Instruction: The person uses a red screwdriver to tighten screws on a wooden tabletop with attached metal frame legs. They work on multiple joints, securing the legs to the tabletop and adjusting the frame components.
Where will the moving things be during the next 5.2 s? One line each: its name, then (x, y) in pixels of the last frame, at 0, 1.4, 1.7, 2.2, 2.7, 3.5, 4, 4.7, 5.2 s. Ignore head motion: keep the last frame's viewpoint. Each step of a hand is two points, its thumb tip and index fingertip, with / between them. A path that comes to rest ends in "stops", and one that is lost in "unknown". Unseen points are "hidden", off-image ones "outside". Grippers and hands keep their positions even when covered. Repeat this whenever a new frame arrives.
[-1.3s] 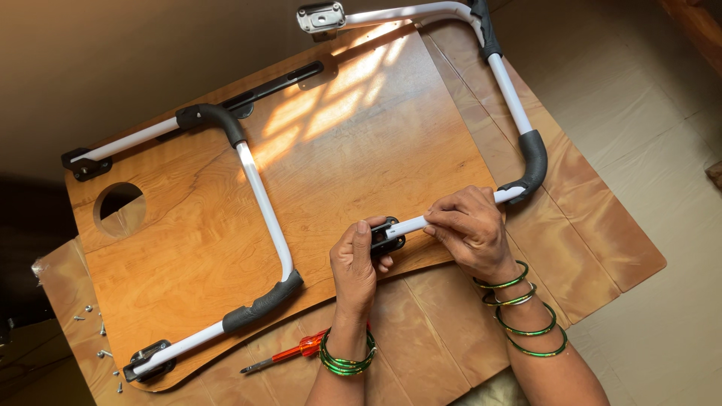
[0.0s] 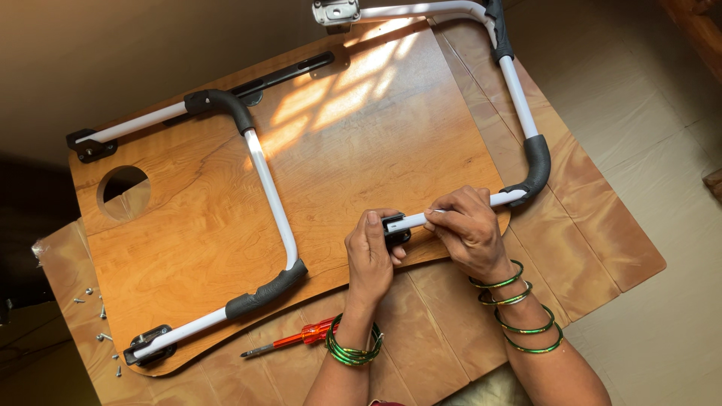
white U-shaped metal leg frame with black corners: (517, 96) (626, 225) (621, 220) (627, 222) (608, 226) (584, 244) (575, 248) (590, 257) (654, 261)
black plastic hinge bracket: (394, 230) (427, 273) (432, 280) (440, 273) (450, 277) (379, 256) (377, 251) (373, 244) (409, 250)
left hand: (370, 214)/(396, 218) (384, 287)/(419, 231) (387, 282)/(429, 243) (403, 276)/(434, 234) (414, 273)/(442, 237) (332, 241)/(372, 210) (330, 238)/(369, 204) (326, 226)/(371, 211) (385, 208)/(411, 227)
right hand: (427, 223)/(427, 217) (510, 287)/(536, 262) (503, 276)/(537, 262) (515, 274)/(529, 253) (510, 273)/(527, 254) (447, 296)/(453, 281) (442, 295)/(446, 278) (440, 296)/(454, 281) (477, 311)/(484, 289)

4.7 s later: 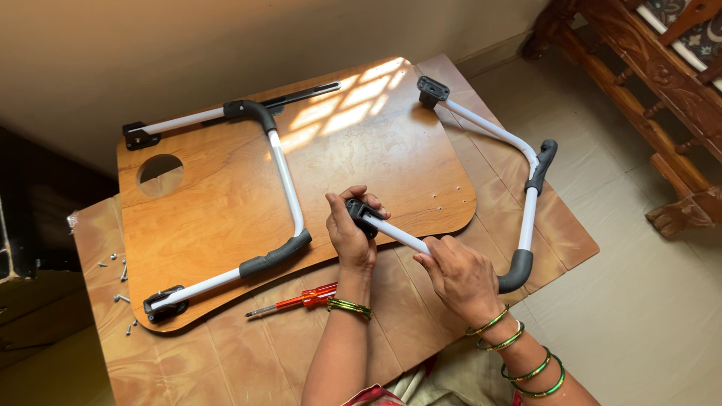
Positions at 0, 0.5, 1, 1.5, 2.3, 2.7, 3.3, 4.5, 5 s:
white U-shaped metal leg frame with black corners: (529, 217) (571, 211) (558, 202) (545, 202) (547, 199) (545, 195) (555, 181) (534, 185) (539, 201)
black plastic hinge bracket: (363, 217) (392, 217) (375, 210) (372, 229) (377, 227) (375, 231) (383, 222) (398, 208) (386, 223)
left hand: (327, 197)/(363, 191) (373, 176)/(395, 203) (359, 188)/(377, 187) (329, 194)/(385, 202) (343, 194)/(394, 195) (354, 192)/(397, 207) (354, 191)/(396, 202) (349, 201)/(392, 193) (349, 215)/(390, 205)
right hand: (416, 256)/(429, 246) (445, 263)/(451, 247) (465, 261)/(464, 242) (462, 263)/(460, 241) (460, 258)/(458, 242) (458, 262)/(455, 247) (459, 244)/(461, 233) (467, 225)/(474, 225) (459, 249)/(459, 235)

